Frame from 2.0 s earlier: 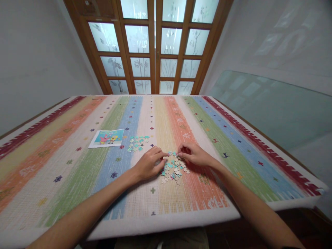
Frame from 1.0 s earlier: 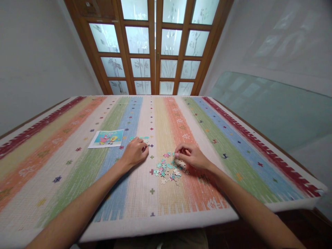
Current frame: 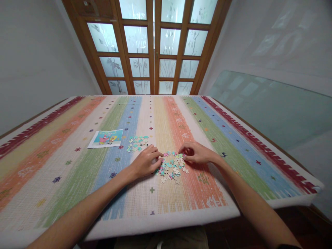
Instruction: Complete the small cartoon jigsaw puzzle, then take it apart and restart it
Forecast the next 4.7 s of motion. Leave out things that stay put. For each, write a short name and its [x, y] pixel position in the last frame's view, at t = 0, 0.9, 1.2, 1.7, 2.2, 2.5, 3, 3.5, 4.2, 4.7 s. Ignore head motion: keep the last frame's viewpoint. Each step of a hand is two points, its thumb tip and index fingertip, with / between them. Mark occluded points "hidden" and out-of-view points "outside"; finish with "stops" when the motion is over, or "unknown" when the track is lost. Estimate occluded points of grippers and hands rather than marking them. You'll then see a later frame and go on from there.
small jigsaw piece: [181, 156] [170, 160] [169, 162] [147, 150] stops
small jigsaw piece: hidden hidden hidden hidden hidden [178, 156] [171, 164] [140, 148] [127, 152] [137, 149]
left hand: [163, 159]/[164, 160] [170, 167]/[171, 165] [168, 167]/[170, 164] [148, 152]/[146, 153] [147, 152]/[146, 152] [146, 150]/[147, 151] [169, 167]/[170, 160] [139, 150]/[141, 152] [128, 155]/[125, 153] [137, 154]/[138, 151]
right hand: [184, 158]/[181, 157] [171, 164]/[172, 161] [169, 163]/[171, 161] [180, 154]/[178, 154] [181, 159]/[180, 157] [180, 159]/[181, 157] [170, 168]/[173, 166] [172, 158]/[173, 159] [175, 152]/[178, 154] [180, 146]/[183, 149]

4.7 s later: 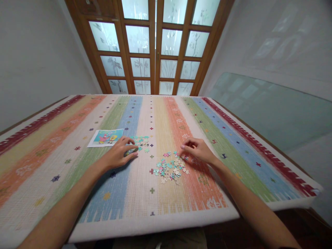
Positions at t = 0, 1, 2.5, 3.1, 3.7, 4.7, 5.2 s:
small jigsaw piece: hidden [185, 158] [137, 156] [133, 153] stops
left hand: [137, 154]/[139, 151] [144, 158]/[148, 155] [133, 155]/[132, 161] [134, 155]/[131, 153] [124, 156]/[122, 157] [126, 157]/[127, 157] [147, 166]/[146, 170]
right hand: [180, 146]/[183, 150] [186, 160]/[184, 158] [178, 155]/[179, 157] [179, 156]/[180, 157] [184, 161]/[182, 161] [183, 166]/[186, 165] [183, 162]/[182, 162]

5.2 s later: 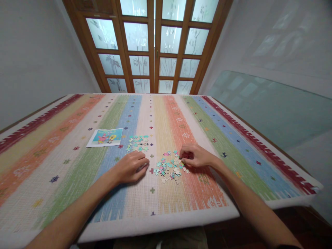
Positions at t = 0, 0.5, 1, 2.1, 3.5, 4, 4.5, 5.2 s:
small jigsaw piece: hidden hidden hidden [161, 167] hidden hidden [141, 154] [140, 154]
left hand: [147, 165]/[146, 170] [153, 170]/[156, 171] [153, 169]/[156, 171] [156, 170]/[155, 173] unknown
right hand: [184, 161]/[182, 161] [183, 164]/[179, 160] [183, 163]/[178, 160] [167, 171]/[167, 173] [180, 161]/[180, 162] [178, 159]/[177, 159] stops

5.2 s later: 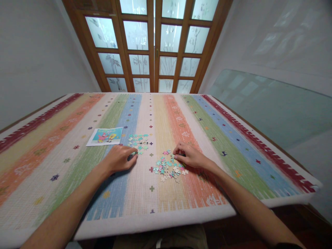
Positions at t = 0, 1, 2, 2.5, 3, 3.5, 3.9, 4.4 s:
small jigsaw piece: hidden [168, 160] [148, 152] [148, 154] stops
left hand: [136, 155]/[136, 155] [157, 167]/[158, 165] [145, 156]/[146, 153] [144, 159]/[149, 158] [145, 157]/[146, 158] [149, 162]/[151, 164] [164, 175]/[166, 171] [166, 176]/[166, 175]
right hand: [175, 157]/[175, 157] [170, 160]/[171, 161] [175, 149]/[175, 152] [177, 148]/[177, 151] [186, 172]/[188, 171] [187, 169]/[188, 171] [180, 160]/[179, 160] [178, 173]/[175, 172]

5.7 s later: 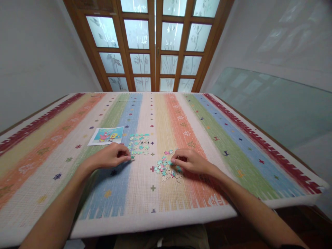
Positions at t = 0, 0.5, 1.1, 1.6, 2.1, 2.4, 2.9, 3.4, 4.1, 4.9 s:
small jigsaw piece: [132, 158] [127, 157] [127, 157] [139, 152] [154, 134] stops
small jigsaw piece: hidden hidden hidden hidden hidden hidden hidden hidden [166, 169] [165, 159]
left hand: [129, 158]/[127, 162] [125, 159]/[122, 161] [125, 158]/[122, 161] [138, 151]/[135, 155] [151, 133]/[150, 136] [151, 133]/[149, 135] [152, 136]/[152, 134] [152, 135]/[152, 132] [165, 172]/[167, 172] [164, 159]/[162, 164]
right hand: [172, 161]/[173, 166] [173, 160]/[174, 165] [173, 160]/[175, 165] [174, 158]/[175, 164] [173, 158]/[174, 163] [173, 159]/[175, 164] [174, 157]/[175, 162] [175, 164]/[175, 164] [177, 172]/[177, 169] [173, 173]/[174, 171]

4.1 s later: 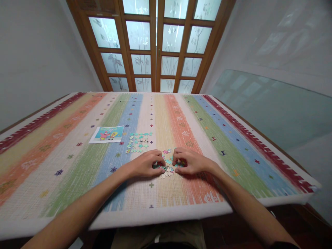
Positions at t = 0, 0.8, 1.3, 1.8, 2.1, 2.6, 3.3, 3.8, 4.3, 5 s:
small jigsaw piece: [164, 167] [163, 158] [153, 142] [151, 140] [150, 140] [149, 140] [149, 140] [149, 140] hidden hidden
small jigsaw piece: hidden hidden hidden hidden hidden hidden [167, 164] [169, 162] [158, 149] [151, 145]
left hand: [163, 170]/[165, 170] [162, 158]/[161, 163] [154, 143]/[151, 148] [156, 146]/[152, 148] [155, 146]/[151, 148] [161, 159]/[163, 158] [165, 166]/[166, 167] [168, 164]/[168, 166] [156, 149]/[156, 152] [155, 150]/[153, 152]
right hand: [175, 171]/[175, 168] [171, 172]/[172, 170] [172, 172]/[173, 170] [172, 172]/[173, 170] [172, 169]/[173, 169] [170, 163]/[169, 163] [171, 164]/[169, 163] [171, 163]/[171, 163] [170, 157]/[170, 157] [171, 157]/[171, 160]

